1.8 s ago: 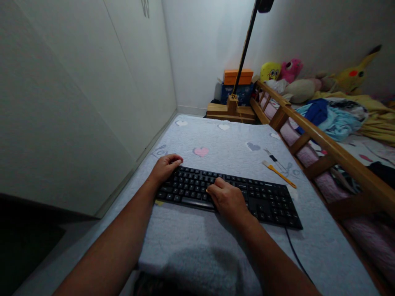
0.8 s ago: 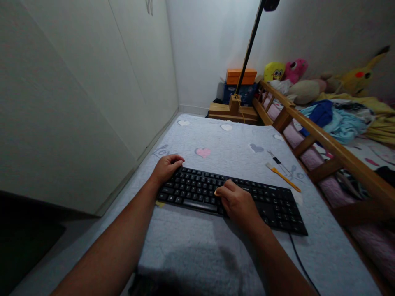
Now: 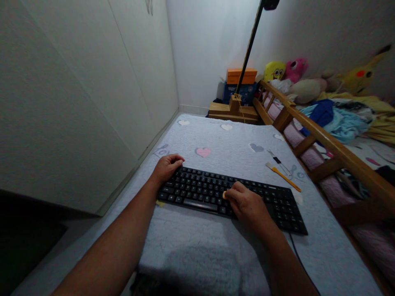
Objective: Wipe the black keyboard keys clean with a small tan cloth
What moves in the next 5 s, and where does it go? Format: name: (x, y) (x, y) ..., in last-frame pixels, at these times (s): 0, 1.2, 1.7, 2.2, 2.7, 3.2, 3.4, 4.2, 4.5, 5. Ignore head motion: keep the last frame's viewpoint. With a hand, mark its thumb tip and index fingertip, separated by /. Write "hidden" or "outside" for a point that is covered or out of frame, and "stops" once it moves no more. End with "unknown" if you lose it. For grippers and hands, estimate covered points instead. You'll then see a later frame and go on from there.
small tan cloth: (225, 195) (209, 174) (223, 177) (231, 180) (221, 177) (229, 179) (236, 179) (241, 180) (237, 180) (249, 182)
right hand: (230, 197)/(225, 199) (210, 175)/(209, 177) (224, 177)/(223, 180) (234, 180)/(231, 184) (224, 177)/(220, 178) (233, 179)/(229, 181) (239, 180)/(236, 183) (245, 179)/(240, 182) (239, 180)/(235, 182) (253, 182)/(248, 185)

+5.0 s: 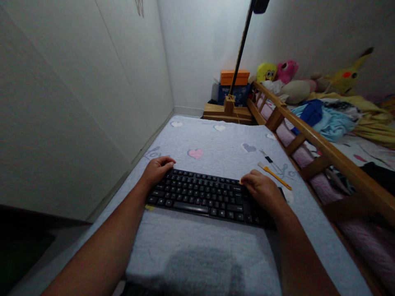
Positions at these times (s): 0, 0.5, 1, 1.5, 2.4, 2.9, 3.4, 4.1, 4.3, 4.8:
small tan cloth: (241, 183) (249, 184) (239, 183) (245, 184) (261, 185) (258, 185) (264, 182) (261, 187) (268, 187) (260, 187)
right hand: (245, 182)/(240, 185) (255, 184)/(249, 187) (244, 183)/(239, 186) (251, 184)/(246, 188) (265, 185)/(260, 187) (264, 186)/(258, 188) (267, 183)/(263, 184) (266, 187)/(260, 189) (273, 187)/(267, 189) (265, 188)/(259, 190)

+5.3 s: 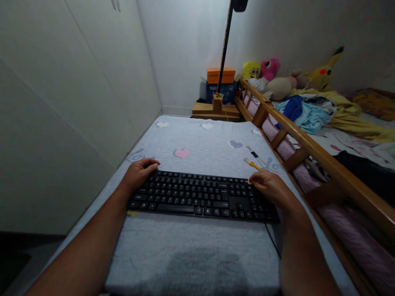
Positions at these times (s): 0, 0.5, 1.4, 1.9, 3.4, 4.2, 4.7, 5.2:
small tan cloth: (249, 182) (246, 180) (259, 182) (261, 182) (231, 188) (230, 184) (232, 196) (236, 180)
right hand: (254, 182)/(248, 184) (251, 179)/(247, 182) (263, 183)/(258, 184) (266, 184)/(261, 185) (236, 188)/(231, 191) (233, 185)/(229, 187) (238, 196)/(233, 200) (238, 181)/(234, 182)

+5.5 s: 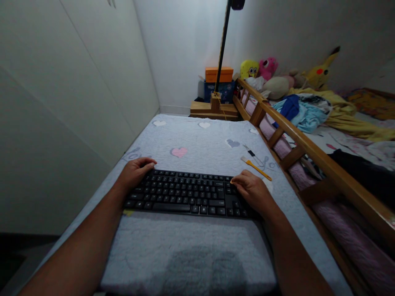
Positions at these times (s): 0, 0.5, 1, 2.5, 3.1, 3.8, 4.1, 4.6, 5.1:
small tan cloth: (231, 182) (235, 193) (232, 177) (238, 179) (240, 193) (238, 182) (238, 189) (240, 193) (238, 178)
right hand: (235, 182)/(231, 184) (241, 192)/(234, 195) (234, 178)/(230, 180) (240, 180)/(236, 183) (246, 193)/(241, 197) (240, 182)/(236, 184) (242, 187)/(238, 191) (246, 193)/(241, 197) (240, 178)/(237, 180)

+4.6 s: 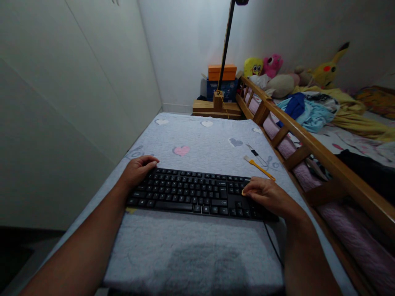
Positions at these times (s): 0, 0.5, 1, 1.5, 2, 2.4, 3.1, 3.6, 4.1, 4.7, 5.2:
small tan cloth: (243, 193) (242, 177) (241, 187) (243, 193) (231, 194) (229, 198) (229, 197) (232, 207) (231, 197) (243, 199) (244, 205)
right hand: (249, 193)/(244, 197) (243, 178)/(240, 180) (245, 187)/(241, 190) (249, 193)/(242, 196) (237, 195)/(231, 198) (234, 199)/(229, 203) (234, 197)/(229, 201) (238, 206)/(234, 213) (236, 197)/(231, 202) (249, 198)/(243, 203) (250, 204)/(244, 209)

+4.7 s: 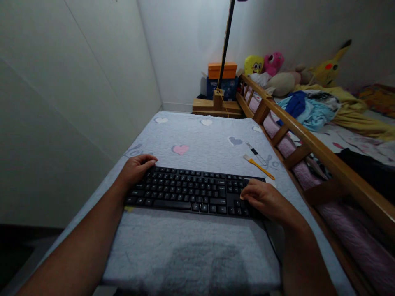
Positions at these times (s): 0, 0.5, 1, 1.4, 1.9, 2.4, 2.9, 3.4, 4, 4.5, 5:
small tan cloth: (242, 197) (243, 204) (242, 207) (244, 207) (249, 216) (247, 181) (248, 194) (250, 205) (254, 212) (263, 215) (253, 182)
right hand: (248, 197)/(242, 201) (249, 202)/(243, 208) (248, 206)/(243, 211) (249, 206)/(245, 211) (253, 213)/(250, 218) (249, 182)/(245, 184) (253, 195)/(247, 197) (255, 206)/(249, 209) (260, 213)/(253, 217) (268, 216)/(262, 219) (256, 183)/(252, 185)

